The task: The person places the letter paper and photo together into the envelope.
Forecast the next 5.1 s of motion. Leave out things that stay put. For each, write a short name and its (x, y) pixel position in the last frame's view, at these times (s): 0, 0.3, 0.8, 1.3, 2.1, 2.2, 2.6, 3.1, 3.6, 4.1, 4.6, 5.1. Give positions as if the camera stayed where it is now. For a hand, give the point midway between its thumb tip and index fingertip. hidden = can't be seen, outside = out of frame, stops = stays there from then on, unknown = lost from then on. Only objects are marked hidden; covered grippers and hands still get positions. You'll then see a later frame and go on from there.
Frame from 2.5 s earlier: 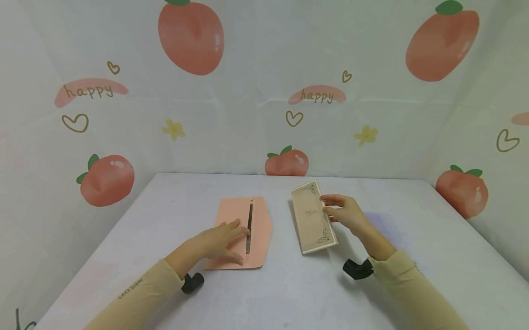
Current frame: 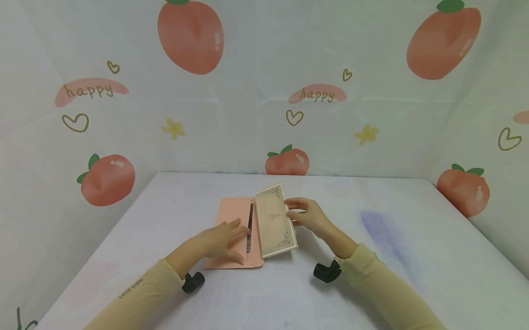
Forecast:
cream folded letter paper with photo: (274, 221) (272, 222) (270, 223) (267, 225) (264, 227) (263, 228) (262, 227) (261, 228) stops
right hand: (283, 209) (281, 211) (279, 212) (277, 214) (273, 219) (273, 219) (271, 217) (269, 218) (267, 219) (265, 220) stops

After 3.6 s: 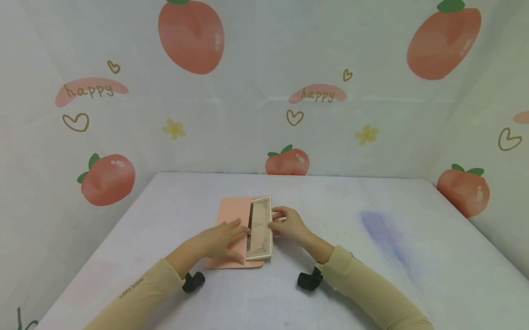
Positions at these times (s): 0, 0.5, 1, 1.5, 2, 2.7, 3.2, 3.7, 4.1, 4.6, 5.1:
right hand: (267, 219) (265, 220) (264, 220) (262, 221) (261, 222) (258, 221) (257, 223) (257, 222) (257, 222) stops

